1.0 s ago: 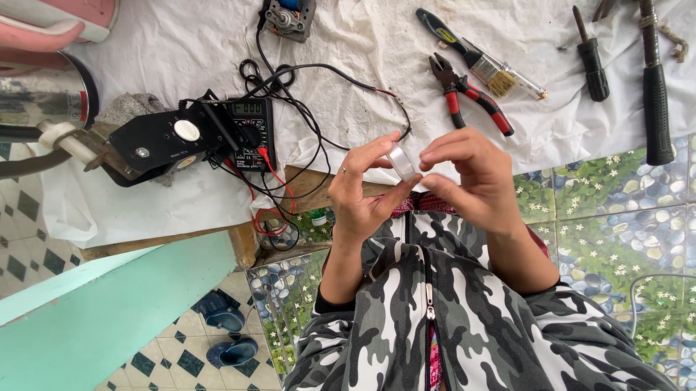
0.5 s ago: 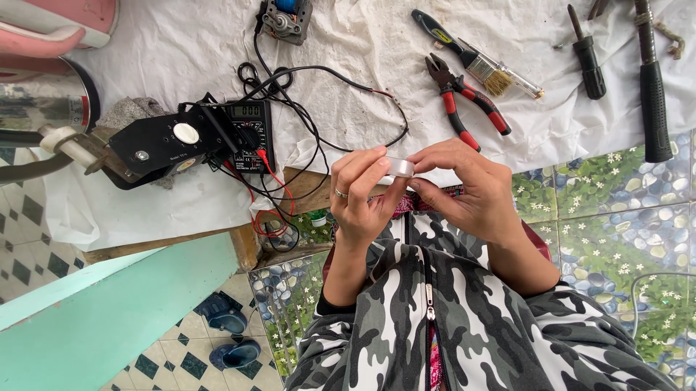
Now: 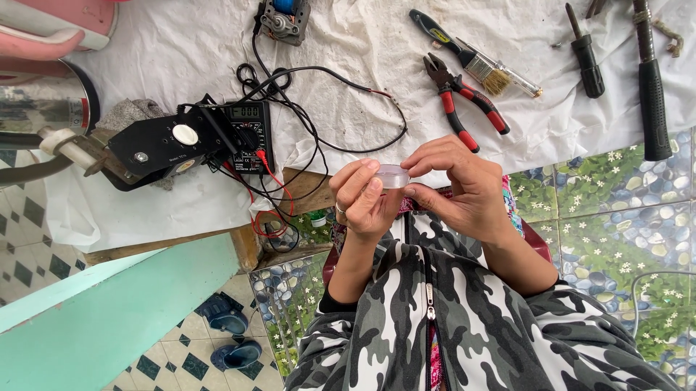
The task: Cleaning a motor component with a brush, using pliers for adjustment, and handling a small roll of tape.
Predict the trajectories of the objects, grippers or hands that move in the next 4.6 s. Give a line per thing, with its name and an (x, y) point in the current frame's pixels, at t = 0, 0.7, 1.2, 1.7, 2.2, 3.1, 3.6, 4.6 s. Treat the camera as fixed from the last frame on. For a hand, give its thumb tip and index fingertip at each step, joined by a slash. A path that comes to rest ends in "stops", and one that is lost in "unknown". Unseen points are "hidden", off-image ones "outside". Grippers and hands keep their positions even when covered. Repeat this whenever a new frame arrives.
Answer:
left hand: (399, 170)/(380, 181) (402, 172)/(378, 178) (409, 178)/(378, 175) (414, 183)/(381, 174) (417, 188)/(384, 178) (421, 195)/(391, 155) (418, 193)/(392, 164) (418, 196)/(388, 165)
right hand: (400, 181)/(409, 172) (401, 178)/(407, 174) (403, 179)/(409, 182) (407, 184)/(412, 188) (408, 189)/(415, 187) (415, 193)/(415, 181) (416, 188)/(414, 189) (416, 196)/(417, 190)

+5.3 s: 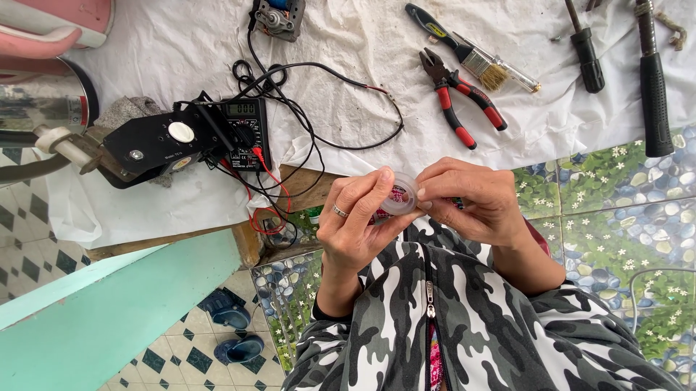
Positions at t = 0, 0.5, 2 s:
left hand: (422, 201)/(393, 174) (423, 207)/(394, 172) (420, 216)/(390, 184)

